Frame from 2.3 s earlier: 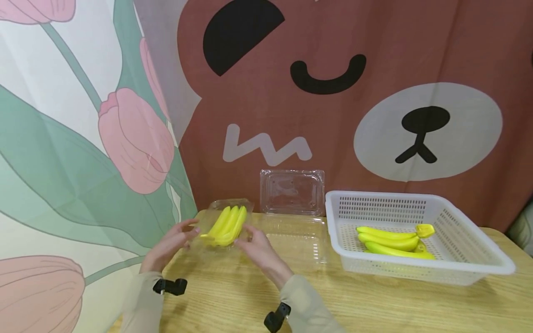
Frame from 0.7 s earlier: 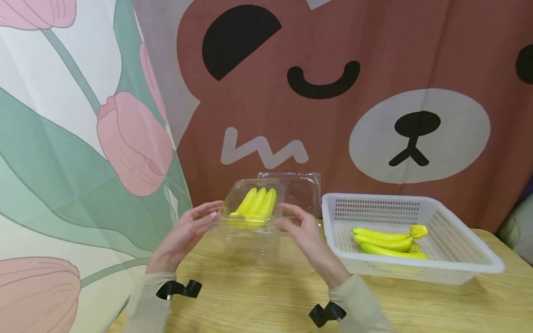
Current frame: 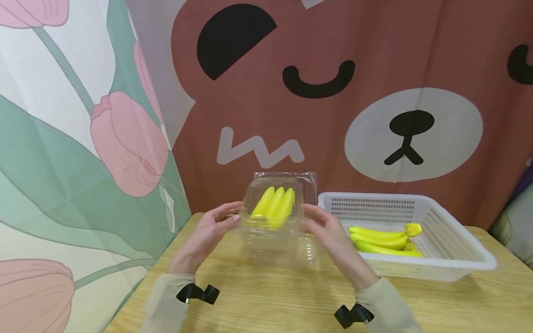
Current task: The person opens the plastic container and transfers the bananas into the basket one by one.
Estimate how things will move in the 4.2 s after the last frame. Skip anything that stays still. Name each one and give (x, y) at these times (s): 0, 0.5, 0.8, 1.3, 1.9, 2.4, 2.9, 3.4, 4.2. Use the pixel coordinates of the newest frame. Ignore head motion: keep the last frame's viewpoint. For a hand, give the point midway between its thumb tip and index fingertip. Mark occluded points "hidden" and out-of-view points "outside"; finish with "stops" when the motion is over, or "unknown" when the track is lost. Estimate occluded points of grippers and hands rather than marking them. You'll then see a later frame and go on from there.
clear plastic clamshell container: (271, 211) (290, 209) (302, 211) (320, 211) (339, 212) (351, 216) (350, 217) (351, 222) (360, 253)
bunch of three yellow bananas: (274, 207) (291, 207) (302, 209) (317, 208) (335, 208) (345, 212) (343, 213) (344, 217) (350, 242)
left hand: (244, 211) (262, 211) (275, 212) (292, 212) (311, 213) (322, 216) (320, 218) (321, 224) (325, 248)
right hand: (303, 215) (324, 214) (336, 214) (355, 215) (378, 213) (389, 216) (388, 217) (391, 224) (405, 254)

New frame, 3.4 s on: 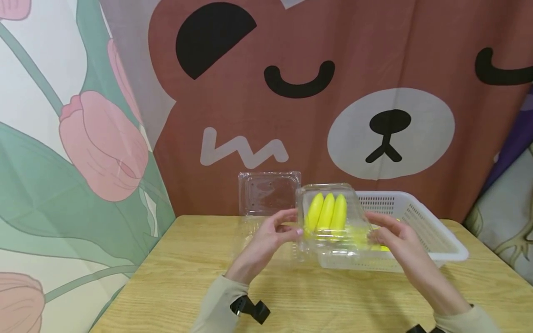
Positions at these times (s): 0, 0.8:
clear plastic clamshell container: (334, 220) (342, 251)
bunch of three yellow bananas: (326, 216) (332, 240)
left hand: (304, 223) (308, 247)
right hand: (371, 221) (385, 250)

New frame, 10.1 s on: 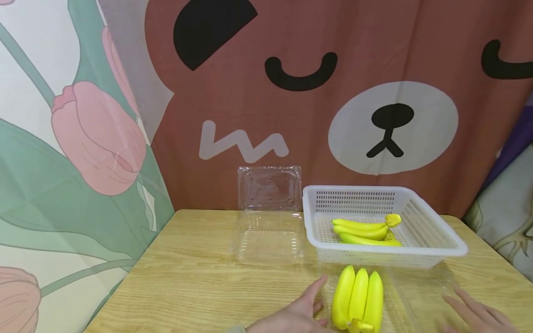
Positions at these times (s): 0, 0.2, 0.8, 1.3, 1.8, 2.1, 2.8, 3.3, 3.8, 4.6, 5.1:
bunch of three yellow bananas: (358, 299) (358, 299) (358, 299) (354, 300) (349, 298) (349, 299) (358, 297) (364, 294) (363, 295) (367, 286) (372, 252)
right hand: (441, 310) (415, 302) (370, 294) (359, 298) (355, 291) (358, 293) (363, 283) (368, 283) (367, 284) (373, 276) (379, 243)

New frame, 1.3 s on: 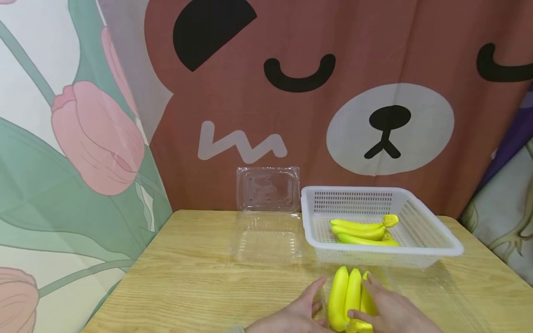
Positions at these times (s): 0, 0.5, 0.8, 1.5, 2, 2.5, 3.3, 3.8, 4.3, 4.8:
bunch of three yellow bananas: (352, 299) (347, 297) (347, 298) (356, 296) (362, 293) (361, 294) (365, 285) (370, 251) (364, 210) (356, 220)
right hand: (357, 297) (353, 290) (356, 292) (361, 283) (366, 283) (365, 283) (370, 275) (377, 242) (367, 203) (359, 207)

